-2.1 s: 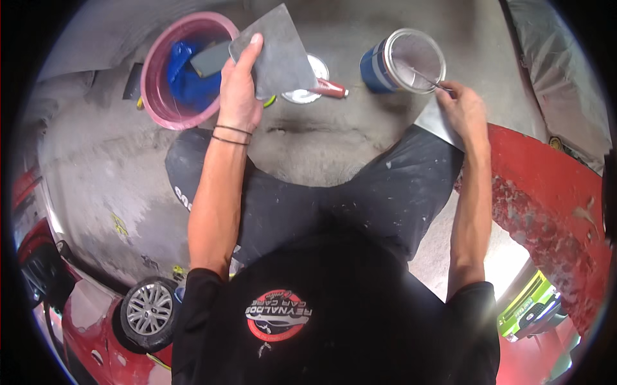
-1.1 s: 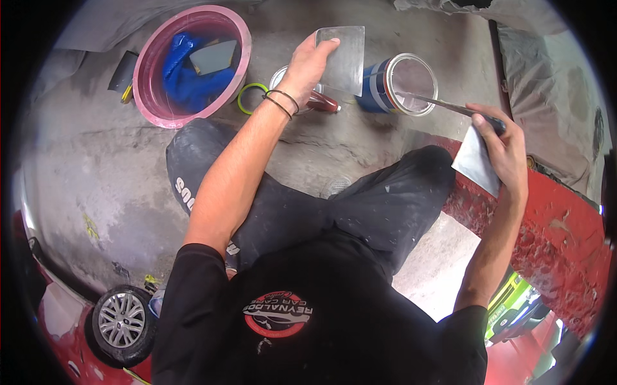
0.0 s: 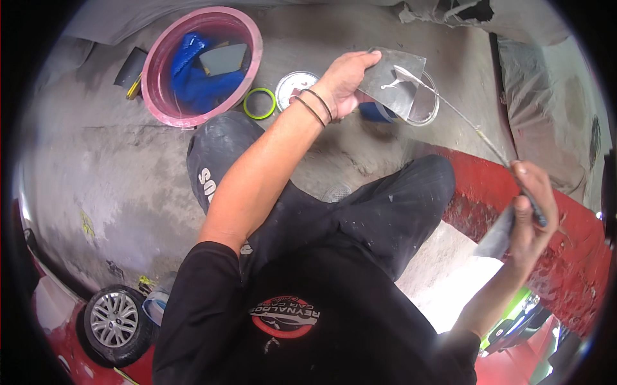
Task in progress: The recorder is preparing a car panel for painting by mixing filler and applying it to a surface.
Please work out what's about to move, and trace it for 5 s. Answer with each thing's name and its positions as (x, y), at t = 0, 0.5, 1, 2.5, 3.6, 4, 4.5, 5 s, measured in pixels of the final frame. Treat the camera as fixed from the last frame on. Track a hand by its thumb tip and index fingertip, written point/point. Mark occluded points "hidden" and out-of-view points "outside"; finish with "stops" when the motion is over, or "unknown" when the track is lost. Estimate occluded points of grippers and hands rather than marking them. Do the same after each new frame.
large metal filler spreader: (394, 82) (356, 61) (367, 66) (383, 73) (388, 88) (381, 70) (390, 87) (397, 91)
small metal filler spreader: (496, 237) (427, 220) (455, 250) (498, 237) (488, 244) (481, 244) (493, 240) (476, 209)
long metal stirring blade: (482, 136) (429, 129) (447, 150) (468, 131) (482, 125) (479, 131) (490, 120) (462, 106)
left hand: (381, 53)/(391, 62) (345, 50)/(355, 55) (351, 54)/(359, 59) (364, 40)/(382, 40) (376, 59)/(391, 64) (362, 49)/(381, 53) (373, 65)/(391, 69) (380, 69)/(400, 74)
right hand: (516, 199)/(517, 170) (443, 197)/(452, 172) (467, 234)/(477, 206) (524, 200)/(510, 182) (529, 218)/(521, 184) (515, 227)/(514, 192) (536, 225)/(528, 175) (503, 169)/(492, 153)

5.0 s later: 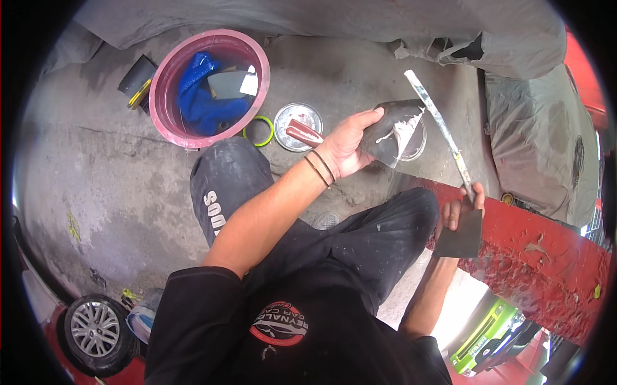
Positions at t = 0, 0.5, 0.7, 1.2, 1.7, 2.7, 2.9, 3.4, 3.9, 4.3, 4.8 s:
large metal filler spreader: (393, 130) (388, 124) (395, 128) (379, 108) (379, 106) (358, 85) (318, 66) (357, 101) (285, 64) (281, 61) (287, 60)
small metal filler spreader: (460, 235) (469, 255) (461, 247) (454, 248) (450, 256) (446, 238) (430, 198) hidden hidden hidden hidden
long metal stirring blade: (449, 141) (468, 146) (463, 142) (453, 154) (454, 157) (446, 173) (403, 151) stops
red hardener tube: (305, 134) (305, 134) (305, 134) (305, 134) (305, 134) (305, 134) (305, 134) (305, 134) (290, 134) (297, 132) (333, 102)
left hand: (380, 110)/(396, 115) (373, 101)/(389, 105) (381, 106)/(398, 110) (365, 87)/(384, 92) (366, 88)/(385, 92) (330, 71)/(349, 72) (282, 52)/(304, 47) (327, 63)/(354, 61) (239, 35)/(256, 28) (234, 34)/(253, 23) (263, 40)/(278, 37)
right hand: (485, 198)/(475, 184) (497, 216)/(486, 194) (491, 213)/(484, 186) (473, 230)/(478, 199) (474, 237)/(480, 202) (470, 197)/(467, 185) (446, 163)/(454, 155) (389, 102)/(387, 98) (306, 141)/(310, 124) (317, 143)/(321, 124) (370, 112)/(365, 88)

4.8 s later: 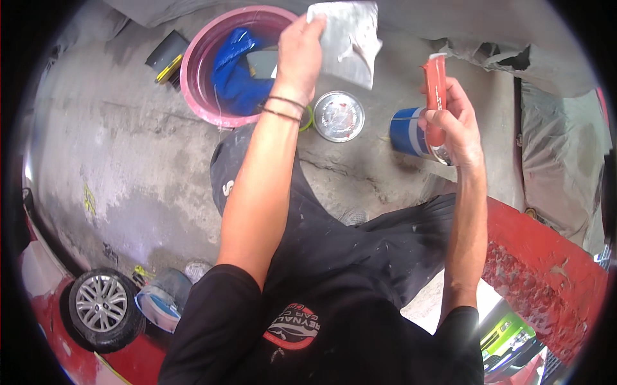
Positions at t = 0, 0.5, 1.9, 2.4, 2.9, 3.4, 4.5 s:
large metal filler spreader: (344, 42) (392, 81) (394, 91) (395, 94) (343, 42) stops
red hardener tube: (436, 98) (437, 75) (430, 69) (429, 69) (393, 120) (363, 129) (370, 130)
left hand: (320, 17)/(335, 17) (382, 51)/(377, 56) (385, 55)/(385, 68) (387, 59)/(390, 69) (298, 14)/(316, 6) (302, 12)/(320, 7) (296, 6)/outside
right hand: (430, 111)/(424, 85) (429, 80)/(441, 89) (429, 74)/(443, 65) (430, 73)/(445, 66) (398, 102)/(391, 111) (367, 128)/(374, 124) (377, 114)/(376, 96)

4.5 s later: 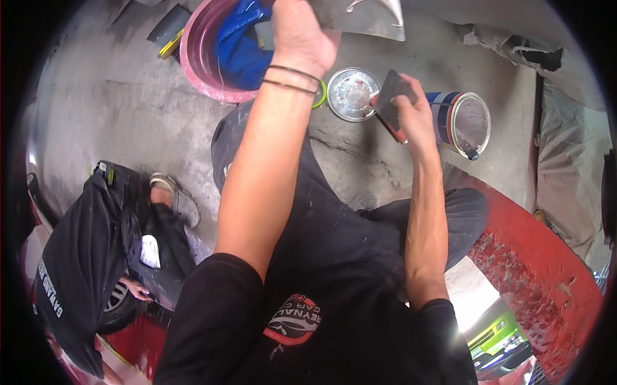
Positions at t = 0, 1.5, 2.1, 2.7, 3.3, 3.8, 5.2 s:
large metal filler spreader: (364, 16) (247, 119) hidden hidden hidden hidden hidden
small metal filler spreader: (394, 100) (402, 182) hidden hidden hidden hidden hidden
left hand: outside (180, 100)/(233, 71) unknown
right hand: (397, 97)/(396, 78) (424, 161)/(402, 125) unknown

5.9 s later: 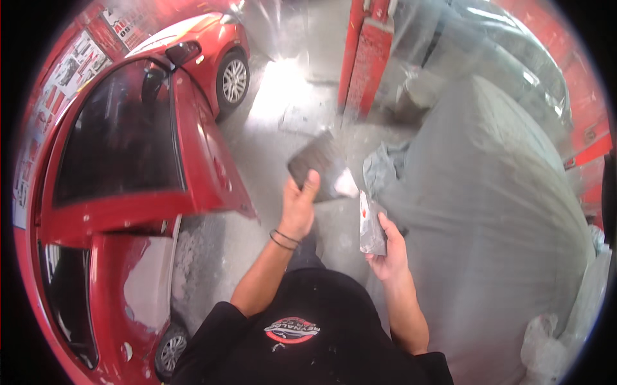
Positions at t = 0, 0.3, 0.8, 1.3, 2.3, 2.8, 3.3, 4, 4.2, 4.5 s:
large metal filler spreader: (322, 168) (329, 89) (290, 21) outside outside outside outside outside outside outside
small metal filler spreader: (372, 225) (370, 120) (305, 20) outside outside outside outside outside outside outside
clear plastic curtain: (313, 53) (313, 53) (313, 53) outside outside hidden hidden hidden hidden hidden
left hand: (317, 173)/(322, 159) (324, 84)/(333, 87) (287, 19)/(290, 21) outside outside outside outside outside outside outside
right hand: (385, 215)/(370, 215) (378, 120)/(369, 117) (323, 25)/(312, 29) outside outside outside outside outside outside outside

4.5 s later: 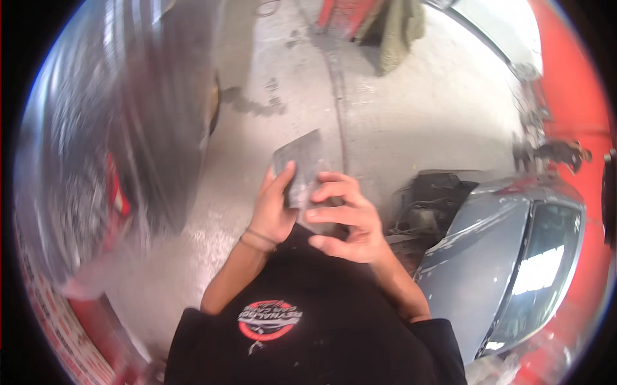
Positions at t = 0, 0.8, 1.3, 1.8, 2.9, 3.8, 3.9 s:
large metal filler spreader: (299, 168) outside outside outside hidden hidden hidden
small metal filler spreader: (326, 218) outside outside outside hidden hidden hidden
left hand: (290, 164)/(300, 154) outside outside outside unknown
right hand: (320, 242)/(312, 221) outside outside outside unknown

